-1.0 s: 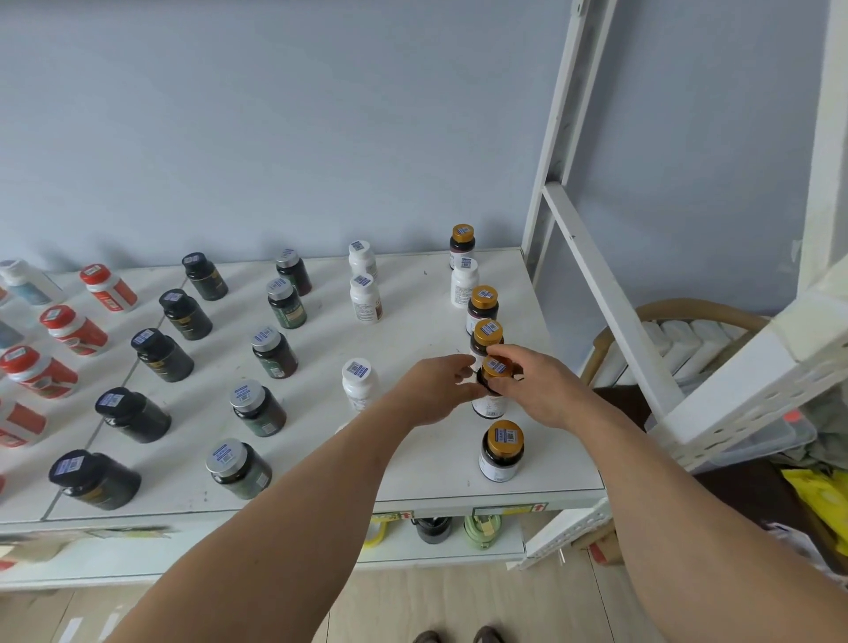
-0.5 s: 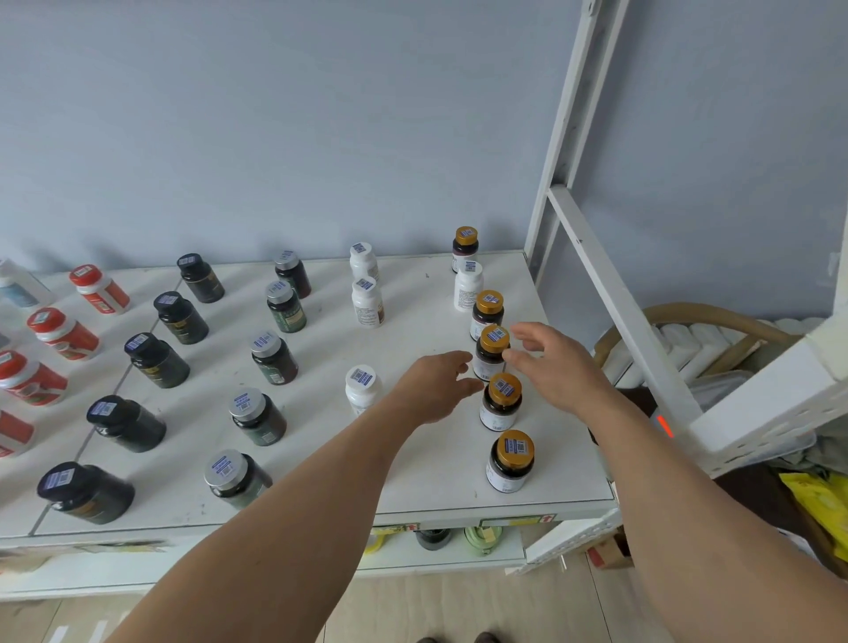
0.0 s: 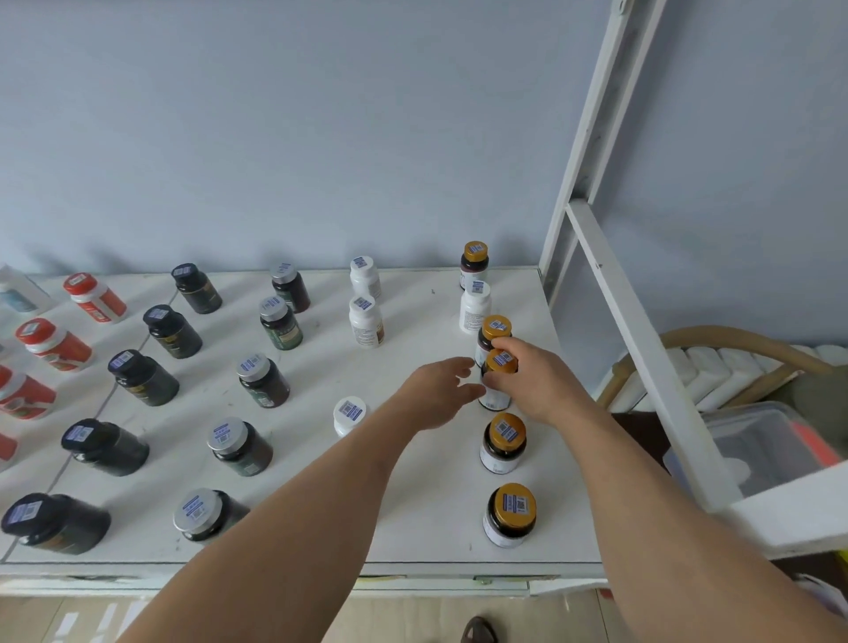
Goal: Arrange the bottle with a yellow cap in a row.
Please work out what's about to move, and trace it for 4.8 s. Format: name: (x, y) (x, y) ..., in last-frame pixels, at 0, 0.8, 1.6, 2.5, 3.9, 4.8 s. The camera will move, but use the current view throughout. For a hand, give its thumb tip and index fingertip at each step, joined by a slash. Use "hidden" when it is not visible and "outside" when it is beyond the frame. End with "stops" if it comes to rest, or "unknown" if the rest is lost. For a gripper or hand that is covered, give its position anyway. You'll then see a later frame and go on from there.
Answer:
left hand: (483, 386)/(473, 361) (491, 368)/(489, 356) (478, 373)/(474, 354) (487, 333)/(485, 321) (467, 336)/(466, 318) (469, 295)/(469, 289)
right hand: (484, 370)/(493, 336) (482, 336)/(492, 318) (486, 377)/(494, 346) (488, 302)/(493, 288) (484, 334)/(490, 308) (462, 266)/(472, 260)

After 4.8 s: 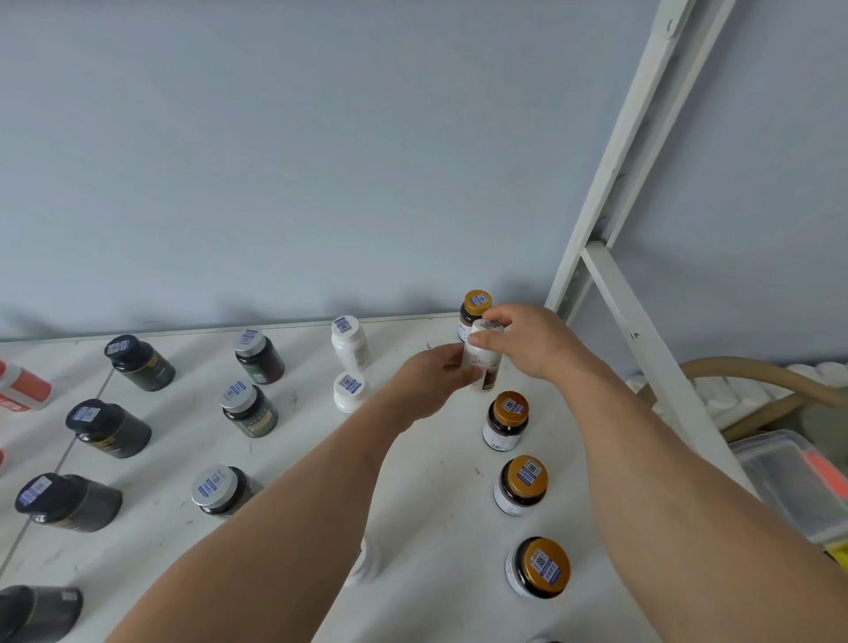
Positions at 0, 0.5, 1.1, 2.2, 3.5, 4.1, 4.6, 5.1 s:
white bottle with white cap: (482, 355) (485, 350) (474, 370) (355, 463) (359, 467) (359, 467) hidden hidden
dark bottle with yellow cap: (473, 313) (473, 313) (473, 313) (473, 313) (472, 322) (480, 322) (491, 333) (496, 336)
left hand: (478, 365)/(475, 351) (481, 358)/(485, 352) (450, 379)/(445, 357) (306, 446)/(300, 445) (428, 339)/(423, 326) (446, 336)/(431, 310) (487, 327)/(491, 315) (489, 323)/(499, 316)
right hand: (469, 333)/(479, 320) (468, 314)/(483, 316) (463, 349)/(470, 322) (334, 462)/(344, 421) (447, 320)/(457, 297) (464, 312)/(472, 280) (476, 307)/(484, 290) (479, 298)/(491, 307)

